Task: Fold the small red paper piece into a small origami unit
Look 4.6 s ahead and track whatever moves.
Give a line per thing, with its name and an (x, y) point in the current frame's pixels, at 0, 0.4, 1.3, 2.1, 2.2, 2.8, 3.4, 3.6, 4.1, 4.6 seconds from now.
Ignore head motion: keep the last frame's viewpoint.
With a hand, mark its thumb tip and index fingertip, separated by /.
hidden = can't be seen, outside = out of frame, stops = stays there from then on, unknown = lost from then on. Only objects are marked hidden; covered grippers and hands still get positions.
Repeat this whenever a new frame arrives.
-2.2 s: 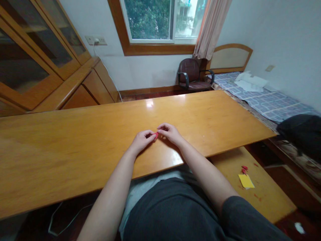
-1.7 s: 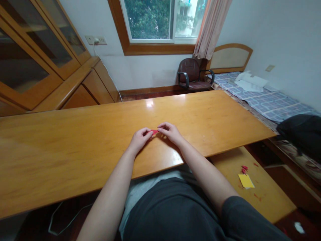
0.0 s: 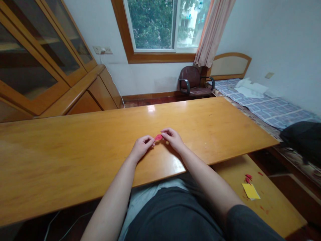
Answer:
small red folded paper: (159, 138) (158, 139) (156, 143) (154, 127) stops
left hand: (155, 140)/(154, 144) (155, 140)/(155, 144) (157, 140)/(156, 141) (153, 125)/(152, 123) (153, 125)/(153, 124) (153, 125)/(153, 122) (153, 126)/(153, 124) stops
right hand: (162, 134)/(161, 133) (161, 135)/(160, 134) (158, 138)/(156, 136) (156, 128)/(155, 126) stops

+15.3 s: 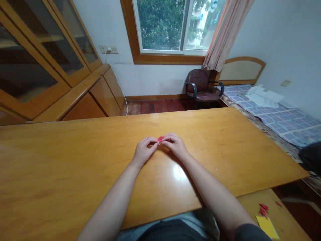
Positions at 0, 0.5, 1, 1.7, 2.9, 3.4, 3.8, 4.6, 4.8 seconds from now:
left hand: (158, 144)/(158, 143) (157, 143)/(158, 143) (158, 144)/(158, 143) (159, 143)/(158, 142) (159, 143)/(157, 140) stops

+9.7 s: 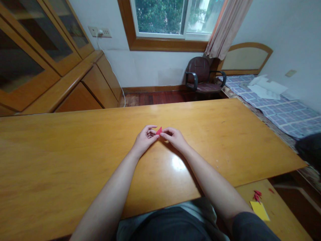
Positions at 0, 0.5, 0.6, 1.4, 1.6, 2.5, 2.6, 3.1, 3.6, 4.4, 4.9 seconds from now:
left hand: (159, 136)/(156, 128) (160, 137)/(158, 129) (160, 138)/(158, 129) (159, 137)/(157, 129) (159, 136)/(157, 130) (160, 137)/(158, 129) (161, 137)/(158, 129) (161, 137)/(159, 129) (162, 138)/(159, 128) (162, 137)/(159, 139) (161, 136)/(159, 140)

